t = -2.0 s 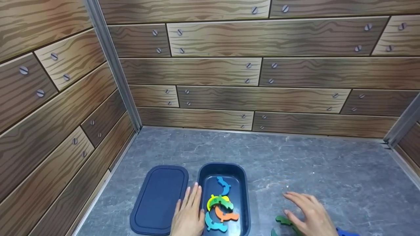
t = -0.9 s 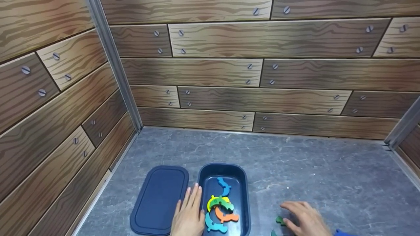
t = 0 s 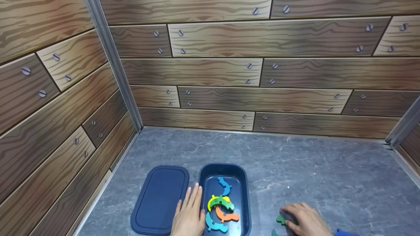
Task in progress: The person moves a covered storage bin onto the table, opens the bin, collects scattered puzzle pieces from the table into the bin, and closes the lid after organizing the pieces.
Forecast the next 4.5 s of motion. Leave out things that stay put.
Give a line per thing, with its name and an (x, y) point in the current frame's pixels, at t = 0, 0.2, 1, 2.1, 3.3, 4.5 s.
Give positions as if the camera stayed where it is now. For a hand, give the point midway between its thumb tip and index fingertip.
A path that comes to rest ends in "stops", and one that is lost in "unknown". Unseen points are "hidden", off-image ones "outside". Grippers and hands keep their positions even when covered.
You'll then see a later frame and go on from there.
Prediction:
green curved puzzle piece: (282, 220) (282, 220) (286, 220) (287, 216) (277, 206) (265, 197)
right hand: (286, 219) (286, 220) (286, 223) (284, 217) (274, 206) (262, 197)

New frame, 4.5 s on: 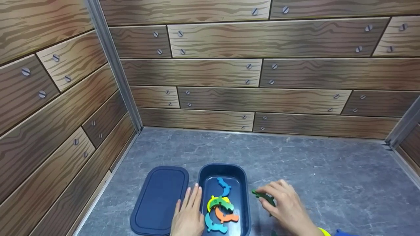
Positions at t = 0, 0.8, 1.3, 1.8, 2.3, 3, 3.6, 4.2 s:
green curved puzzle piece: (264, 197) (253, 192) (245, 191) (236, 191) (229, 191) (223, 193) (224, 220) (224, 220)
right hand: (262, 197) (249, 194) (243, 192) (234, 193) (227, 194) (222, 196) (226, 196) (238, 196)

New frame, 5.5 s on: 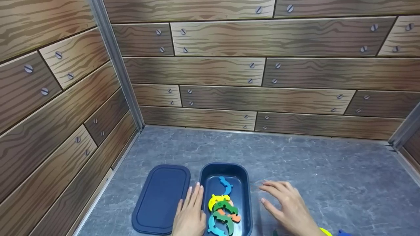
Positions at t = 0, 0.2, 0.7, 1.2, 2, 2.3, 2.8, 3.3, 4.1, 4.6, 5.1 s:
right hand: (263, 194) (266, 196) (270, 206) (271, 216) (276, 229) (276, 235) outside outside (275, 233) (274, 229) (272, 224)

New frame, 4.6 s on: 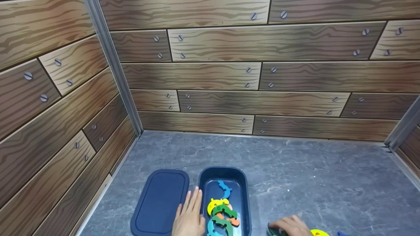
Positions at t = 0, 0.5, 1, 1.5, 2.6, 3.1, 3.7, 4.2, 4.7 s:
dark green curved puzzle piece: (276, 232) (276, 230) (274, 225) (270, 219) (262, 207) (258, 204) (252, 200) (246, 197) (240, 195)
right hand: (273, 232) (271, 227) (268, 222) (266, 218) (259, 206) (256, 203) (250, 201) (246, 198) (239, 196)

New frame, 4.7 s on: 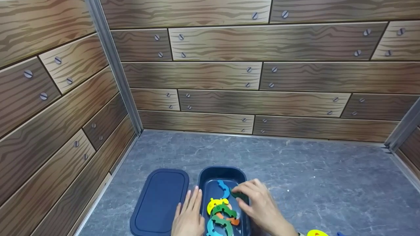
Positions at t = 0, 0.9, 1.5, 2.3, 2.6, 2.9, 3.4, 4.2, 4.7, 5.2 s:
dark green curved puzzle piece: (240, 195) (225, 193) (236, 201) stops
right hand: (239, 196) (226, 196) (222, 197) (234, 196) (241, 197) (249, 198) (258, 198) (271, 201) (278, 205) (285, 208)

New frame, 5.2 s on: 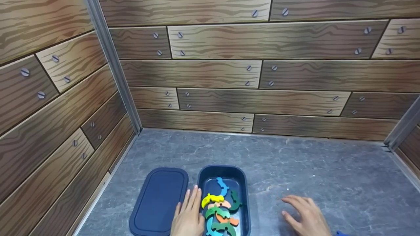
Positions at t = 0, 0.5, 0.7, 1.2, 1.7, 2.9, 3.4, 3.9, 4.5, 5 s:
right hand: (285, 206) (294, 211) (295, 213) (299, 220) (302, 230) (304, 235) outside unknown

